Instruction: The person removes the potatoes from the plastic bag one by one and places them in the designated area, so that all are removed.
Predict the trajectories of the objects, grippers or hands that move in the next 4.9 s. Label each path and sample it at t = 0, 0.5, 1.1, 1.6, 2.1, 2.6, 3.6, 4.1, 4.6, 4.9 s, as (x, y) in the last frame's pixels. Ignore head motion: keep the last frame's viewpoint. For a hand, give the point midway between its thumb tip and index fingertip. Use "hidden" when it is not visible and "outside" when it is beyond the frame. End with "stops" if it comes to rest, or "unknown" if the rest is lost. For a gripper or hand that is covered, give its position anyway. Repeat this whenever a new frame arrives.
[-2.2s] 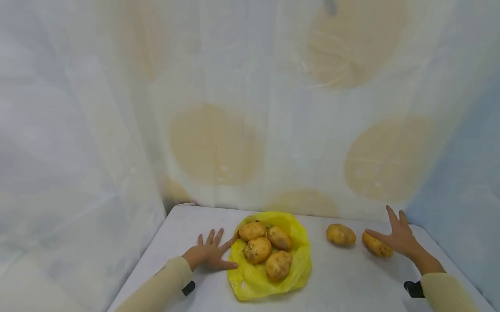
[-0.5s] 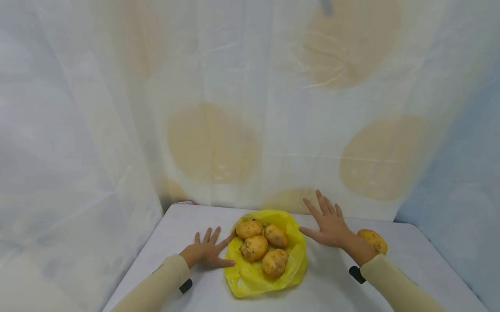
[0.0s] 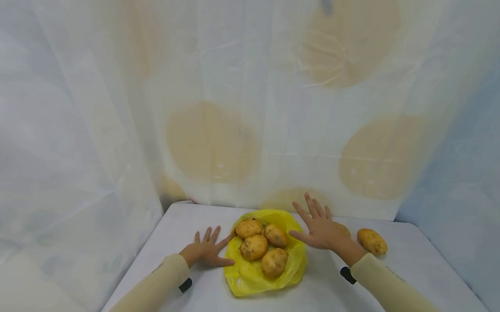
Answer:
yellow-brown potato: (276, 236) (276, 236) (276, 236) (276, 236) (276, 236) (275, 233) (275, 233) (275, 230) (277, 225) (278, 224)
right hand: (293, 217) (281, 221) (272, 224) (271, 226) (271, 230) (270, 231) (269, 232) (269, 230) (272, 224) (273, 223)

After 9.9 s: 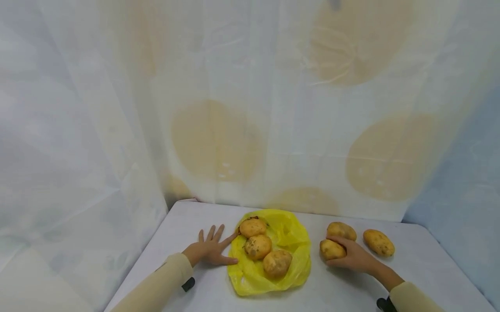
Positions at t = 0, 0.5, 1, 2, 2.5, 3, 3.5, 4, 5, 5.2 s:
right hand: (327, 249) (327, 249) (329, 250) (331, 249) (332, 250) (346, 230) (353, 217) (353, 215) (315, 227) (308, 231)

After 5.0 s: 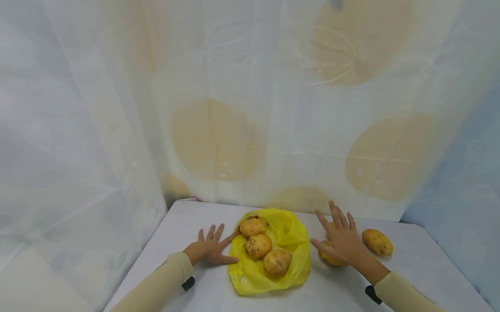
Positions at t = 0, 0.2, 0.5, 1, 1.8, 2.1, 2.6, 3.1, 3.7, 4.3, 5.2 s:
right hand: (315, 226) (308, 231) (301, 235) (293, 240) (278, 248) (274, 252) (272, 260) (273, 264) (272, 267) (272, 267) (275, 258)

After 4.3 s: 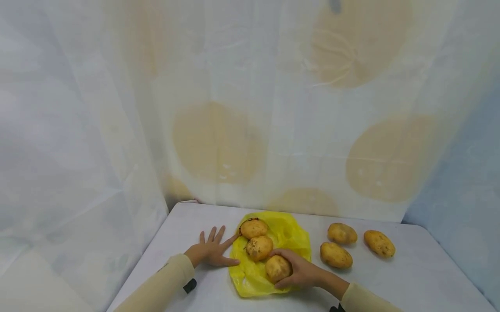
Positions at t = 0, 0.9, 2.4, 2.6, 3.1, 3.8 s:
yellow-brown potato: (279, 269) (282, 259) (306, 245) (310, 245) (319, 244) hidden
right hand: (273, 269) (276, 260) (301, 244) (303, 245) (313, 242) unknown

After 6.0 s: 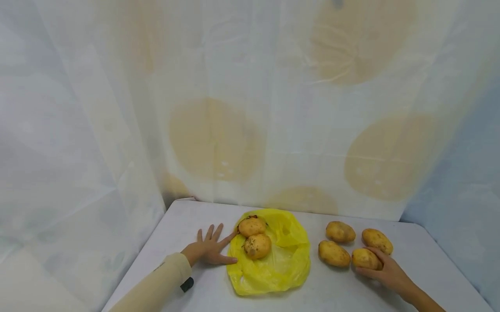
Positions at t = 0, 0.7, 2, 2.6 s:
right hand: (362, 256) (363, 254) (384, 233) unknown

